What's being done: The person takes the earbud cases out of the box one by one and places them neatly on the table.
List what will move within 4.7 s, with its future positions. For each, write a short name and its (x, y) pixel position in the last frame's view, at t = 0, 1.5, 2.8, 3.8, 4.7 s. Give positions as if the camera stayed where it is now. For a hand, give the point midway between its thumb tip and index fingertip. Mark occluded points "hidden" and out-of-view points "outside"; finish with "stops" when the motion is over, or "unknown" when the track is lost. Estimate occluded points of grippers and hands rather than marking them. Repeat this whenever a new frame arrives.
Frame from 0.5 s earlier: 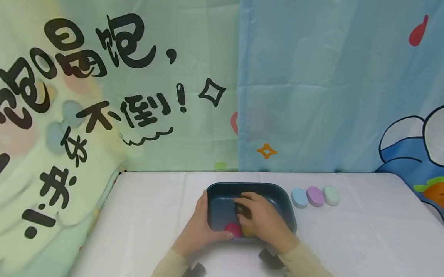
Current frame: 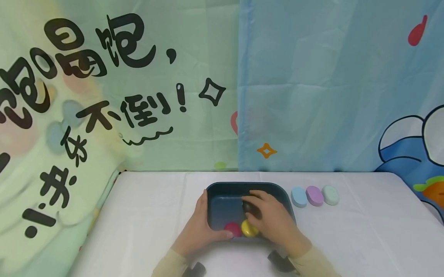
black earbud case: (251, 209) (285, 207) (305, 214) (302, 220) (302, 217)
right hand: (257, 202) (289, 199) (309, 209) (304, 215) (299, 202)

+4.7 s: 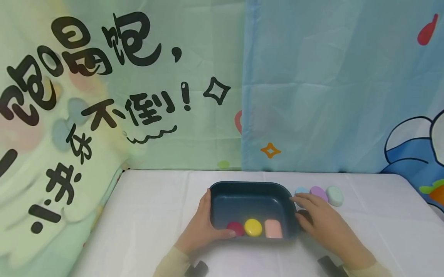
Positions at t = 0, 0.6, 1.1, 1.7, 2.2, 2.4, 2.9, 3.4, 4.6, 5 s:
pink earbud case: (273, 229) (273, 229) (273, 229) (270, 227) (269, 227) (269, 227) (268, 226) (269, 222) (283, 212) (293, 209)
right hand: (303, 202) (287, 205) (278, 214) (275, 219) (277, 221) (277, 221) (279, 222) (278, 217) (290, 205) (300, 201)

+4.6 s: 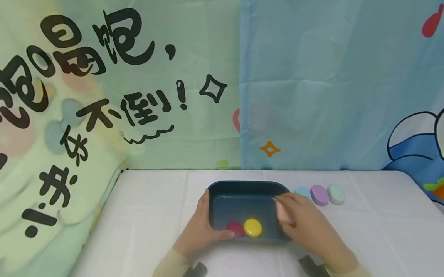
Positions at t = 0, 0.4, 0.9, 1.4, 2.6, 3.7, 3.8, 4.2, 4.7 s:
pink earbud case: (282, 212) (292, 209) (304, 208) (316, 210) (321, 217) hidden hidden hidden hidden
right hand: (290, 204) (299, 201) (311, 201) (319, 199) (325, 205) (324, 201) (323, 201) (315, 202) (292, 206)

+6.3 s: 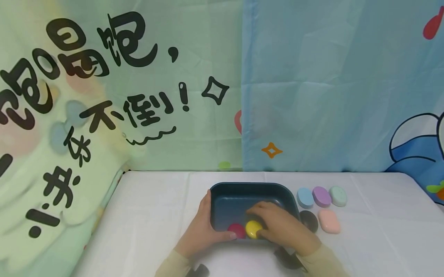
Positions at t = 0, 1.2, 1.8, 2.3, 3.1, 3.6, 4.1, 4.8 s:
yellow earbud case: (254, 229) (254, 228) (255, 226) (257, 221) (270, 219) (282, 220) (295, 224) (311, 233)
right hand: (264, 218) (266, 224) (266, 223) (266, 218) (277, 214) (287, 215) (299, 218) (314, 227)

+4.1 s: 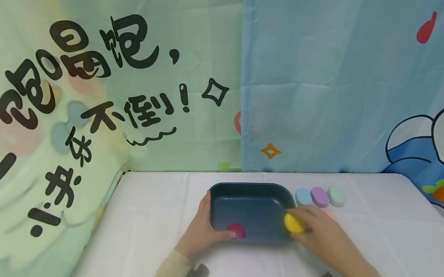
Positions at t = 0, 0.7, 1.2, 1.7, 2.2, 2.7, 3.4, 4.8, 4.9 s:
yellow earbud case: (294, 223) (310, 233) (313, 241) (310, 244) stops
right hand: (298, 218) (313, 226) (313, 232) (310, 235) (310, 237) (310, 239) (311, 226) (270, 206) (267, 205)

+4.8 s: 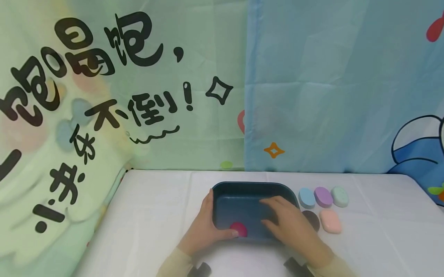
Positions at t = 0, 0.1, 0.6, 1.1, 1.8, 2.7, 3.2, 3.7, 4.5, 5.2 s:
red earbud case: (239, 229) (239, 229) (239, 229) (239, 229) (237, 228) (239, 223) (243, 220) (250, 221) (269, 223) (290, 228)
right hand: (273, 206) (270, 205) (254, 208) (246, 214) (246, 224) (247, 219) (252, 215) (259, 214) (276, 217) (295, 221)

